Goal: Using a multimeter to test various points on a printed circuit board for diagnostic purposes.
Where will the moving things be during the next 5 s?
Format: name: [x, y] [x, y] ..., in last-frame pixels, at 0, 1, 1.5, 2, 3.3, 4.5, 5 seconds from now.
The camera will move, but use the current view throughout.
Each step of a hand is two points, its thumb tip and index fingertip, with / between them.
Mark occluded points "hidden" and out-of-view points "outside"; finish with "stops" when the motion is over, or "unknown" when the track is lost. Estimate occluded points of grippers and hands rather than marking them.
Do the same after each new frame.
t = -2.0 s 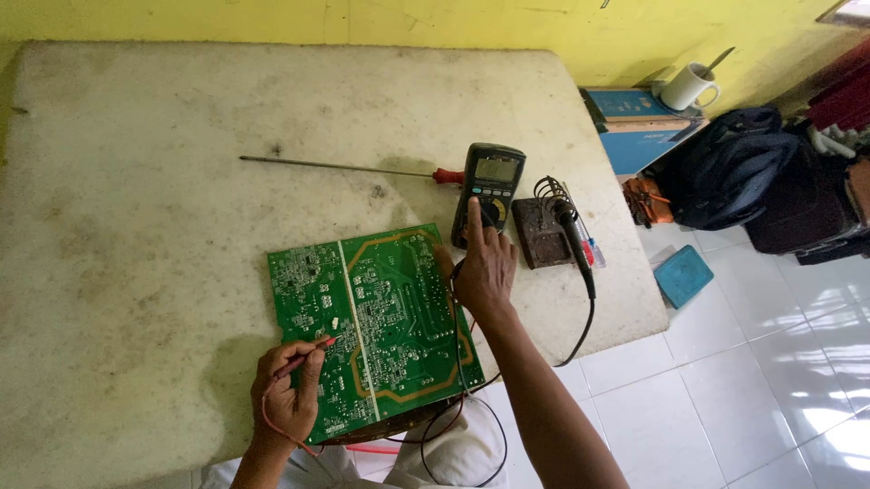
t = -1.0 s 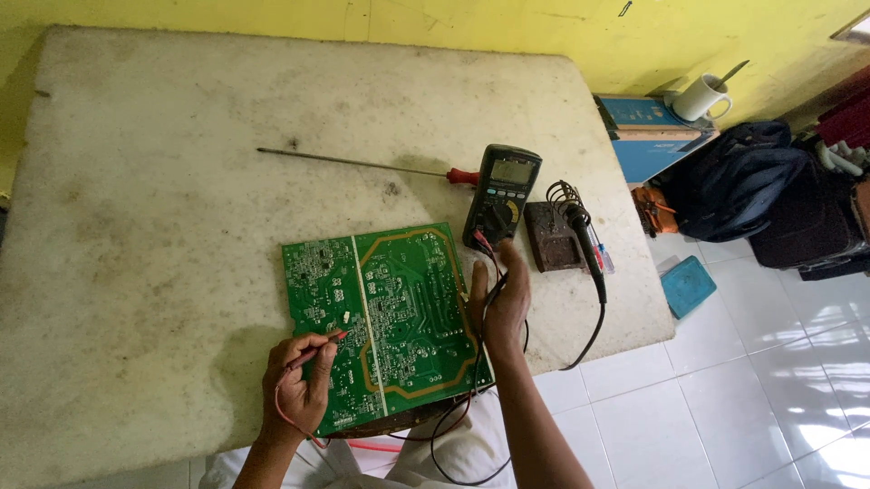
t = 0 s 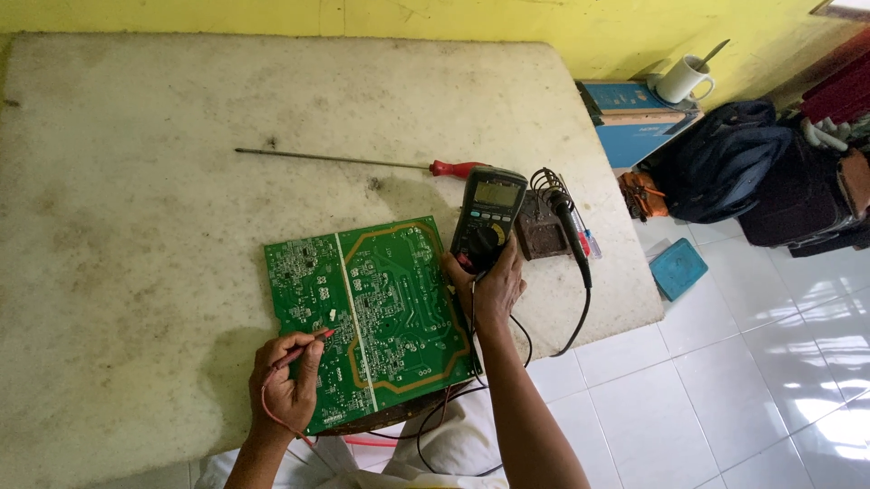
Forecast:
black digital multimeter: [487, 220] [424, 247] stops
red test probe: [302, 349] [318, 331] [256, 385] [303, 358] [307, 354] stops
black test probe: [458, 310] [413, 335] [351, 377] [393, 357] [391, 349] stops
left hand: [315, 349]/[312, 342] [330, 327]/[325, 326] [269, 381]/[266, 375] [317, 352]/[313, 352] [324, 350]/[317, 345] [336, 347]/[332, 342] [325, 347]/[319, 344]
right hand: [445, 260]/[512, 229] [389, 336]/[395, 327] [334, 381]/[333, 373] [371, 355]/[374, 349] [370, 347]/[375, 346] stops

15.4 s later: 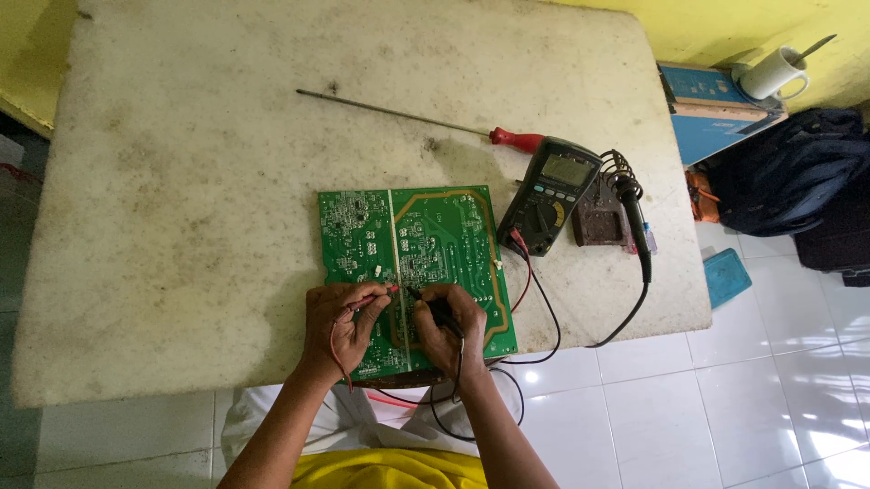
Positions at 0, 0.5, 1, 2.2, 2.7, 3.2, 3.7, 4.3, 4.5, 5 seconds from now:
left hand: [386, 296]/[383, 295] [382, 292]/[380, 291] [370, 285]/[366, 283] [376, 283]/[376, 284] stops

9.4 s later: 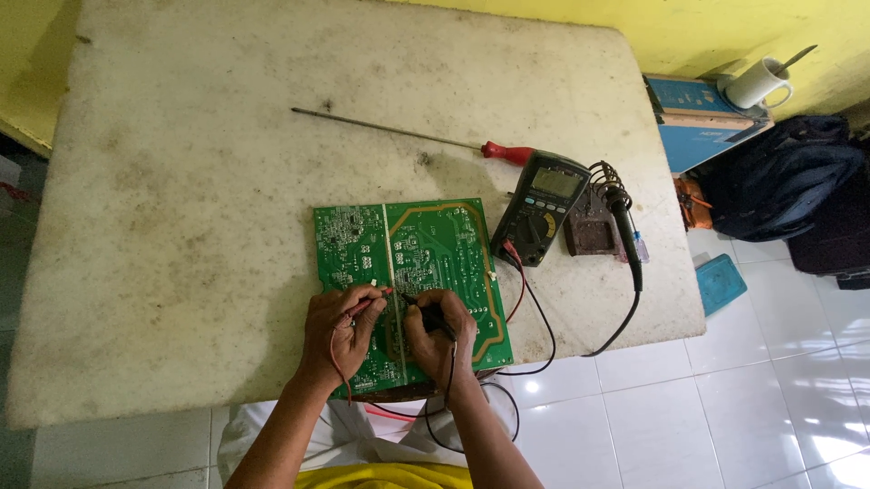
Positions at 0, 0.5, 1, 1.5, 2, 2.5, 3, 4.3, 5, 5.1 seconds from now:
red test probe: [367, 302] [368, 301] [367, 303] [367, 303] [367, 302] [365, 301] [343, 290] [352, 303] stops
black test probe: [430, 315] [430, 315] [431, 313] [430, 312] [431, 312] [432, 313] [443, 301] [418, 306] stops
left hand: [382, 297]/[381, 295] [381, 297]/[380, 296] [379, 298]/[379, 299] [380, 297]/[379, 297] [380, 296]/[380, 299] [378, 295]/[378, 296] [353, 284]/[347, 285] [378, 305]/[369, 303] stops
right hand: [416, 305]/[423, 308] [416, 305]/[422, 306] [414, 304]/[422, 304] [416, 304]/[421, 303] [416, 304]/[422, 305] [416, 303]/[422, 302] [422, 294]/[434, 288] [401, 300]/[406, 301] stops

